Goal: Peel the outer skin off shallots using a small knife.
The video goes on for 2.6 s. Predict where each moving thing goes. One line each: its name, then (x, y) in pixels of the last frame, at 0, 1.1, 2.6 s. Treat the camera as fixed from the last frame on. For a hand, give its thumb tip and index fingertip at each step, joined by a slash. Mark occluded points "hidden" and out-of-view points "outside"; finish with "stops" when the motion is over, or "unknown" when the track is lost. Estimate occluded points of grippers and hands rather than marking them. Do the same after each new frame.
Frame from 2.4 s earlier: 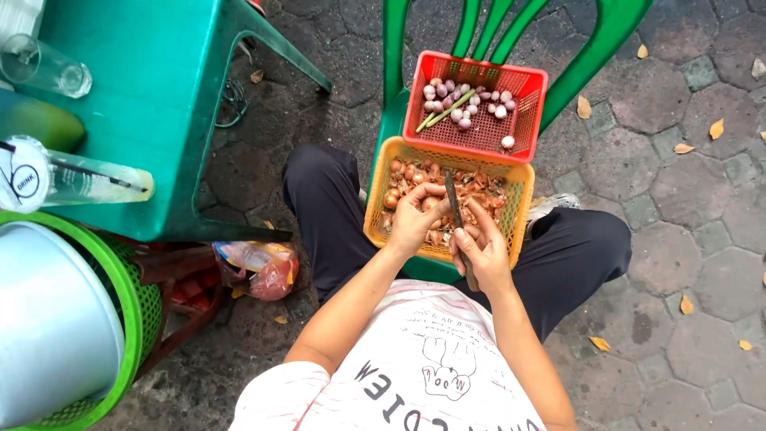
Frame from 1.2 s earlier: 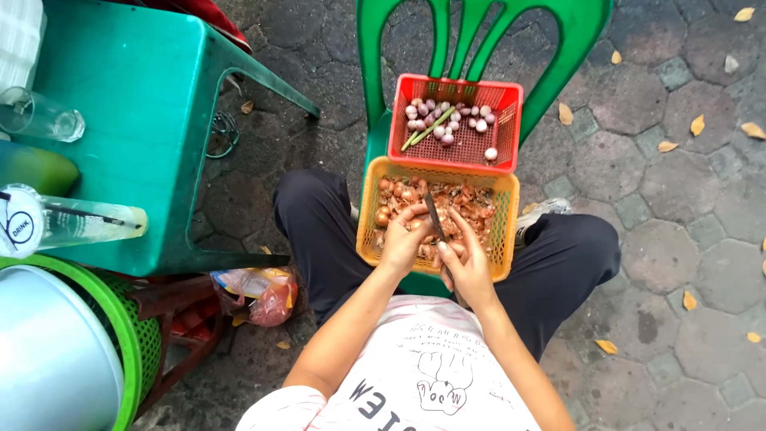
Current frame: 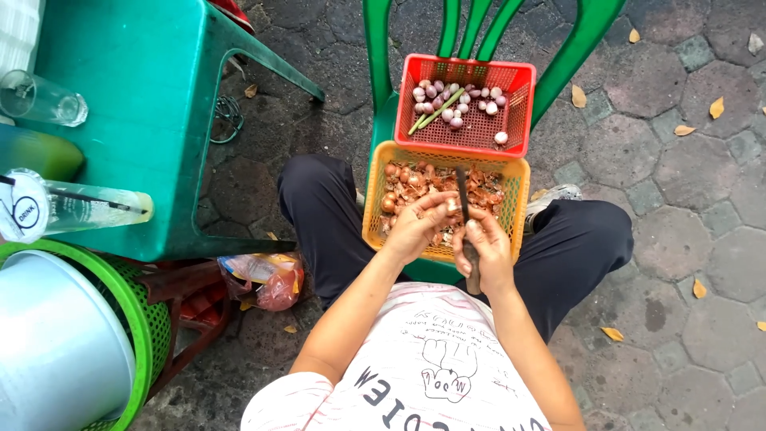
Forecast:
small dark-bladed knife: (467, 227) (465, 255) (461, 233)
purple shallot: (451, 206) (431, 206) (435, 207)
right hand: (472, 225)/(461, 211) (467, 226)/(469, 196) (468, 228)/(462, 195)

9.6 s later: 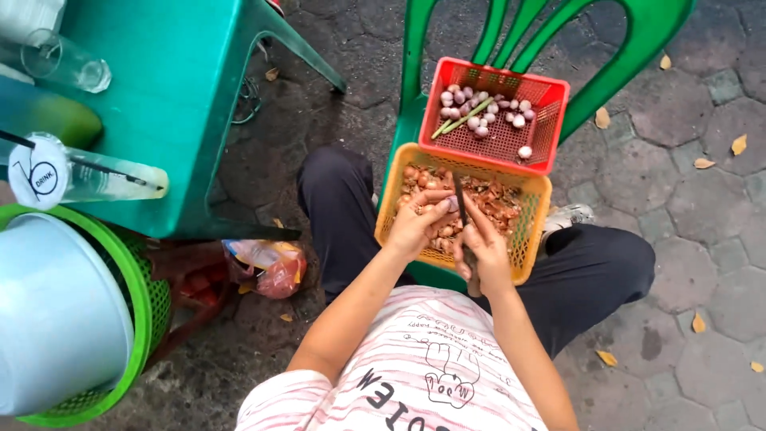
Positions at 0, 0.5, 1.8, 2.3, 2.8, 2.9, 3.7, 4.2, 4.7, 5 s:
small dark-bladed knife: (466, 230) (459, 237) (474, 254) (473, 232) (475, 228) (476, 224) (485, 234) (484, 230) (493, 248) (485, 249)
purple shallot: (451, 205) (441, 208) (520, 133) stops
left hand: (443, 203)/(451, 193) (445, 209)/(446, 198) (451, 199)/(462, 193) (460, 205)/(461, 197) (462, 208)/(463, 199) (463, 209)/(462, 199) (468, 206)/(470, 195) (476, 210)/(479, 193) (461, 201)/(468, 195) (459, 204)/(466, 202)
right hand: (470, 227)/(465, 200) (462, 235)/(460, 200) (474, 233)/(478, 204) (470, 237)/(486, 204) (471, 229)/(479, 209) (473, 227)/(479, 209) (485, 228)/(486, 204) (492, 226)/(483, 212) (491, 230)/(505, 198) (481, 237)/(478, 205)

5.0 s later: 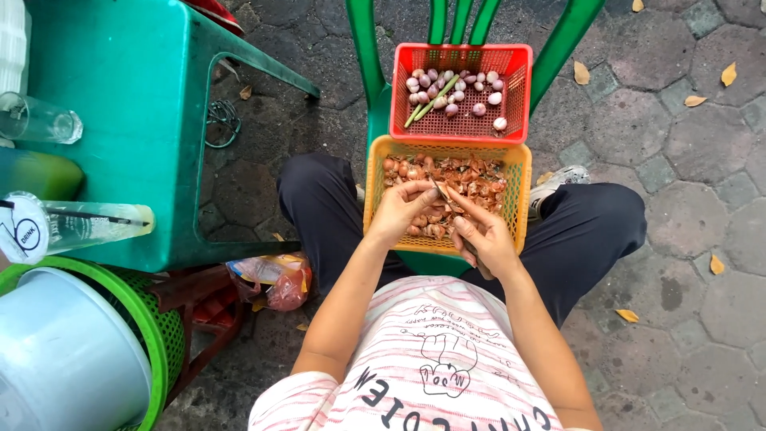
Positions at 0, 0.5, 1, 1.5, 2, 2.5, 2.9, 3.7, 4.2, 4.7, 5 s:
small dark-bladed knife: (463, 232) (467, 218) (463, 238) (482, 213) (480, 214) (469, 217) (474, 226) (455, 216) (455, 216) (486, 211) (456, 221)
pale shallot: (433, 192) (442, 193) (437, 190) (460, 190) (456, 200) (455, 202) (437, 186) (438, 197) (434, 196) (439, 182) (438, 180)
left hand: (433, 192)/(441, 189) (440, 203)/(433, 179) (434, 190)/(437, 183) (443, 196)/(448, 184) (463, 202)/(461, 187) (459, 205)/(454, 195) (430, 185)/(441, 179) (445, 196)/(448, 178) (446, 193)/(445, 178) (429, 183)/(442, 173) (436, 187)/(443, 176)
right hand: (457, 221)/(450, 190) (476, 210)/(456, 196) (460, 218)/(453, 189) (500, 201)/(480, 197) (487, 206)/(472, 187) (468, 210)/(464, 192) (472, 211)/(475, 184) (453, 216)/(455, 185) (449, 218)/(455, 183) (486, 202)/(484, 177) (453, 216)/(451, 182)

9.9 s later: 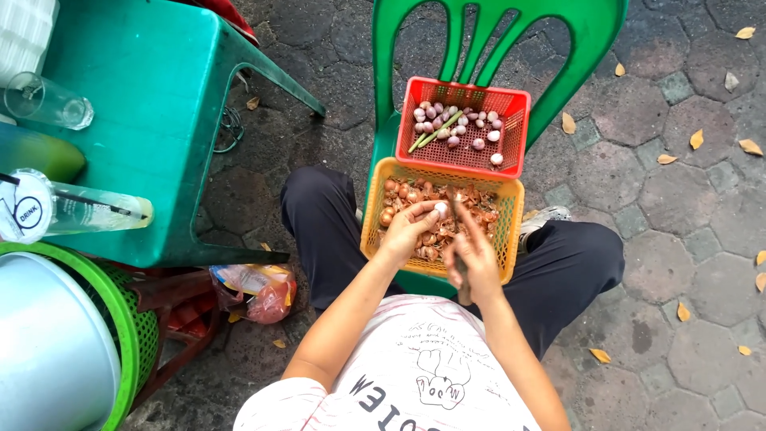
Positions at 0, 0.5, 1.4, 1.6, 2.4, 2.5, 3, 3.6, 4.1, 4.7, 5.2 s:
small dark-bladed knife: (458, 245) (454, 245) (461, 243) (459, 246) (452, 228) (451, 239) (451, 241) (447, 240) (446, 232) (458, 243) (454, 232)
left hand: (436, 214)/(443, 204) (437, 213)/(446, 203) (443, 206)/(449, 199) (445, 214)/(449, 206) (438, 199)/(441, 201) (442, 199)/(443, 202) (437, 207)/(438, 191) stops
right hand: (462, 233)/(461, 206) (458, 236)/(453, 210) (460, 229)/(463, 205) (457, 230)/(454, 207) (446, 226)/(446, 201) (449, 223)/(448, 202) (452, 229)/(455, 200) (445, 226)/(445, 199) (444, 227)/(447, 201) (462, 223)/(461, 203) (457, 224)/(451, 203)

